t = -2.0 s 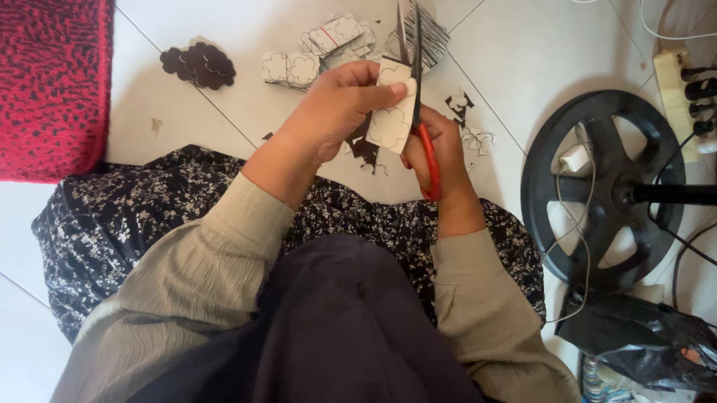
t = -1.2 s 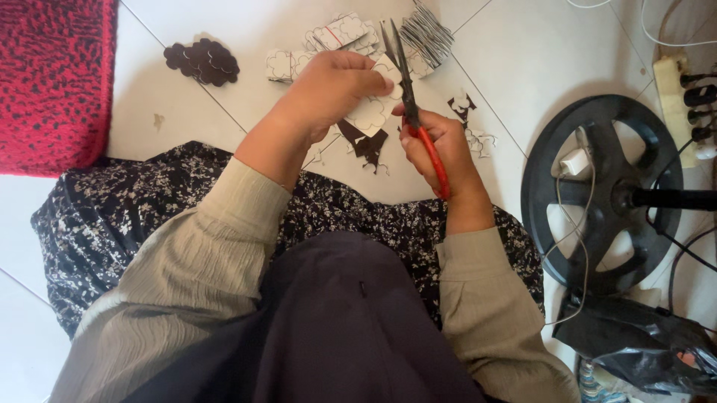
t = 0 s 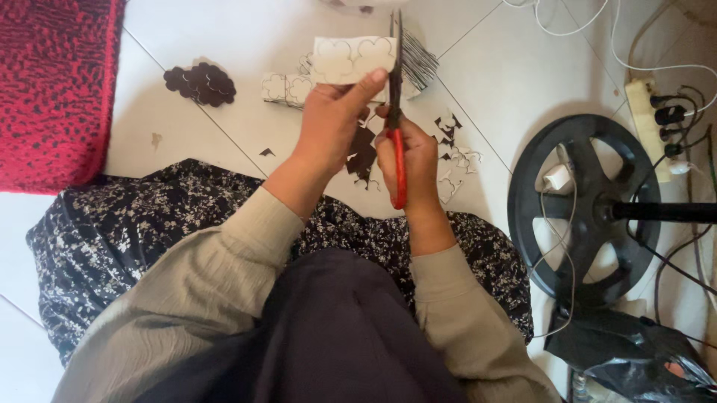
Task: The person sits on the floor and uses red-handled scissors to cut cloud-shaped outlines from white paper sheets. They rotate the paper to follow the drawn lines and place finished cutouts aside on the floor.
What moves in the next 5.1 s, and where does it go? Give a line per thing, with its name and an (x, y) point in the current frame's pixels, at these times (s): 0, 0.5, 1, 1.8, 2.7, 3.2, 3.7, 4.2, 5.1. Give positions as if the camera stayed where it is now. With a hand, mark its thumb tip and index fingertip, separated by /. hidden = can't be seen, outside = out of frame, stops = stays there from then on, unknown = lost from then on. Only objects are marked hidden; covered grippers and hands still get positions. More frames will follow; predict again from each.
red-handled scissors: (394, 114) (373, 93) (367, 94) (374, 117) (408, 139) (423, 162) (430, 166) (419, 167) (393, 140)
white paper strip with cloud outlines: (354, 60) (327, 40) (319, 42) (319, 55) (362, 84) (379, 104) (387, 106) (372, 107) (350, 98)
left hand: (380, 74)/(384, 76) (354, 53)/(362, 66) (345, 54)/(352, 74) (346, 78)/(347, 84) (390, 108)/(392, 110) (398, 131)/(399, 128) (406, 137)/(407, 130) (395, 125)/(393, 120) (372, 109)/(370, 115)
right hand: (381, 132)/(374, 111) (360, 122)/(350, 87) (352, 120)/(345, 89) (360, 142)/(350, 112) (397, 164)/(388, 138) (410, 188)/(401, 158) (422, 194)/(410, 167) (415, 201)/(399, 174) (381, 171)/(366, 141)

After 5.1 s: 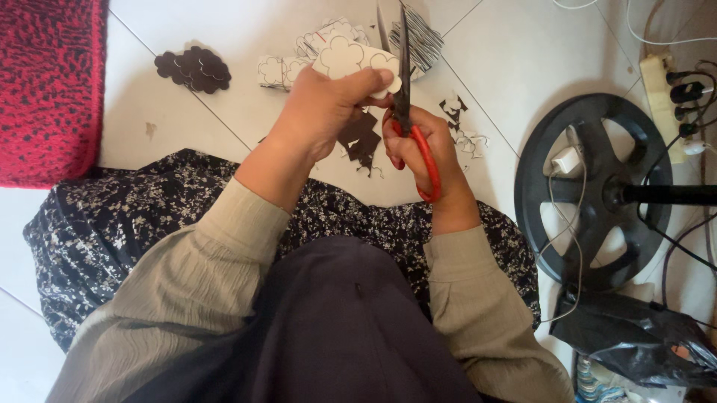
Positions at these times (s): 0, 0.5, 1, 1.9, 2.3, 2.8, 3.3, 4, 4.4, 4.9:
red-handled scissors: (403, 109) (400, 113) (411, 101) (418, 109) (416, 106) (426, 113) (437, 121) (429, 115) (447, 128) (438, 124)
white paper strip with cloud outlines: (357, 64) (361, 76) (383, 69) (380, 71) (374, 60) (383, 65) (393, 67) (388, 46) (412, 63) (403, 56)
left hand: (381, 74)/(379, 82) (384, 82)/(383, 78) (402, 70)/(406, 74) (404, 73)/(403, 67) (398, 67)/(390, 64) (404, 73)/(400, 73) (414, 82)/(413, 79) (415, 69)/(411, 77) (435, 93)/(434, 93) (422, 86)/(420, 88)
right hand: (392, 142)/(375, 112) (386, 142)/(381, 134) (394, 119)/(384, 107) (401, 133)/(397, 126) (405, 135)/(398, 104) (413, 139)/(404, 109) (428, 152)/(415, 123) (417, 141)/(408, 116) (433, 155)/(423, 128) (428, 154)/(418, 129)

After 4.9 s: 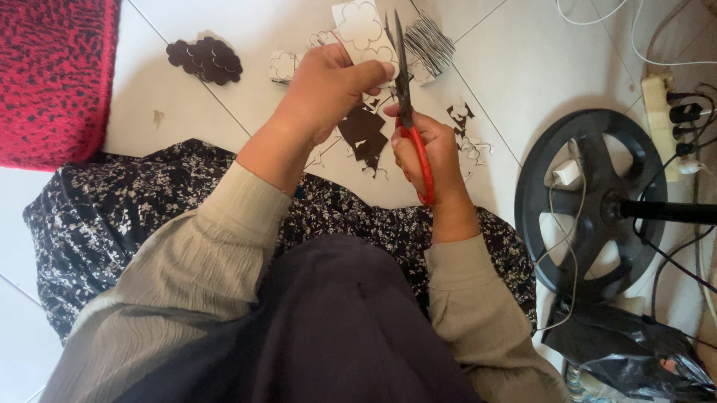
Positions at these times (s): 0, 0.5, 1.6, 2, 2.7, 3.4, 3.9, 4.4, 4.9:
red-handled scissors: (406, 110) (405, 94) (390, 55) (408, 77) (410, 113) (400, 115) (393, 108) (395, 93) (394, 93)
white paper strip with cloud outlines: (366, 38) (378, 17) outside (386, 1) (399, 42) (389, 47) (381, 40) (379, 23) (374, 24)
left hand: (386, 69)/(385, 71) (390, 47)/(392, 53) (373, 0)/(374, 16) (391, 26)/(391, 37) (387, 73)/(380, 80) (377, 82)/(380, 83) (372, 75)/(374, 76) (372, 49)/(368, 54) (371, 55)/(374, 58)
right hand: (395, 141)/(385, 114) (391, 122)/(385, 96) (375, 83)/(367, 54) (394, 106)/(383, 75) (402, 141)/(391, 117) (390, 151)/(371, 114) (384, 141)/(368, 106) (386, 128)/(368, 93) (384, 127)/(376, 117)

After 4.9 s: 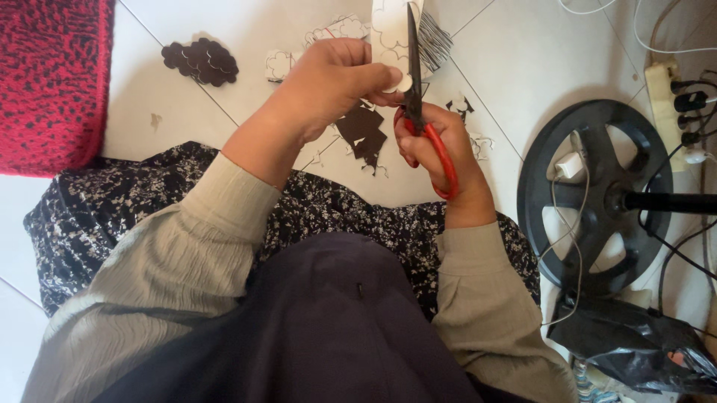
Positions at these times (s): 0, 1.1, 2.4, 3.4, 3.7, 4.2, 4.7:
red-handled scissors: (414, 107) (435, 95) (448, 124) (449, 103) (443, 94) (440, 50) (429, 20)
white paper strip with cloud outlines: (394, 41) (403, 39) (426, 61) (451, 20) (447, 3) outside outside
left hand: (393, 72)/(394, 74) (425, 63)/(425, 63) (430, 85)/(429, 92) (438, 54)/(433, 70) (431, 45)/(430, 63) outside/(422, 19) outside
right hand: (405, 141)/(396, 131) (419, 118)/(412, 110) (437, 153)/(426, 125) (433, 129)/(426, 103) (425, 120)/(420, 90) (418, 79)/(413, 47) (406, 53)/(400, 21)

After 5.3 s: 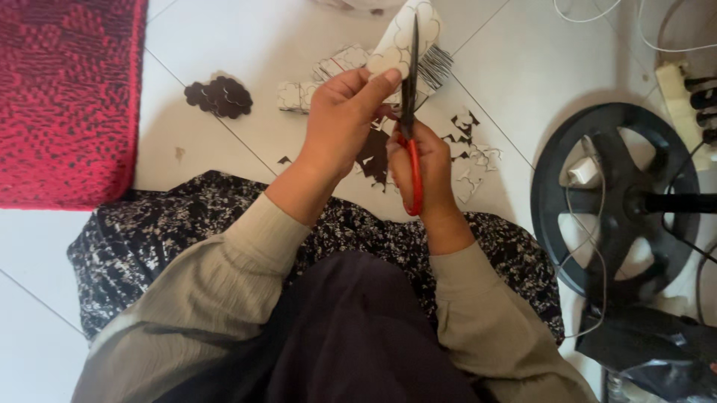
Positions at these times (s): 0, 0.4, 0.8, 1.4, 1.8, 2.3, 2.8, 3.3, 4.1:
red-handled scissors: (408, 122) (445, 142) (464, 149) (497, 167) (495, 156) (479, 132) (452, 120) (446, 121) (458, 130)
white paper strip with cloud outlines: (403, 44) (450, 72) (472, 81) (511, 103) (505, 90) (501, 67) (473, 50) (467, 53) (480, 68)
left hand: (392, 75)/(397, 86) (434, 98)/(423, 117) (453, 108)/(438, 128) (490, 127)/(475, 144) (486, 125)/(474, 127) (478, 98)/(475, 106) (448, 77)/(448, 90) (439, 72)/(437, 95) (451, 90)/(443, 111)
right hand: (391, 144)/(387, 124) (426, 163)/(422, 133) (448, 175)/(440, 144) (482, 193)/(473, 164) (481, 184)/(471, 158) (458, 155)/(450, 132) (432, 142)/(427, 118) (426, 144)/(421, 120) (440, 153)/(434, 129)

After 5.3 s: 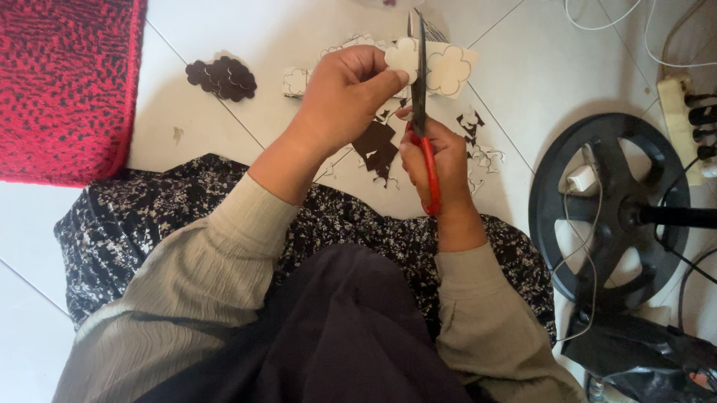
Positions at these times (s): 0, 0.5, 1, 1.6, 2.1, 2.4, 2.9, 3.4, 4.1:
red-handled scissors: (419, 119) (428, 135) (436, 146) (443, 156) (449, 161) (451, 162) (451, 167) (442, 142) (439, 123)
white paper strip with cloud outlines: (429, 67) (431, 93) (439, 107) (448, 122) (454, 128) (458, 132) (465, 130) (460, 97) (455, 66)
left hand: (402, 75)/(397, 87) (404, 95)/(389, 108) (414, 107)/(400, 121) (423, 122)/(410, 135) (430, 126)/(422, 137) (435, 119)/(427, 118) (439, 131)/(432, 129) (434, 103)/(427, 101) (431, 94)/(424, 103)
right hand: (402, 146)/(397, 117) (417, 162)/(406, 135) (427, 174)/(415, 146) (431, 183)/(421, 155) (439, 188)/(428, 162) (443, 193)/(429, 164) (442, 200)/(421, 160) (426, 170)/(416, 149) (422, 147)/(413, 135)

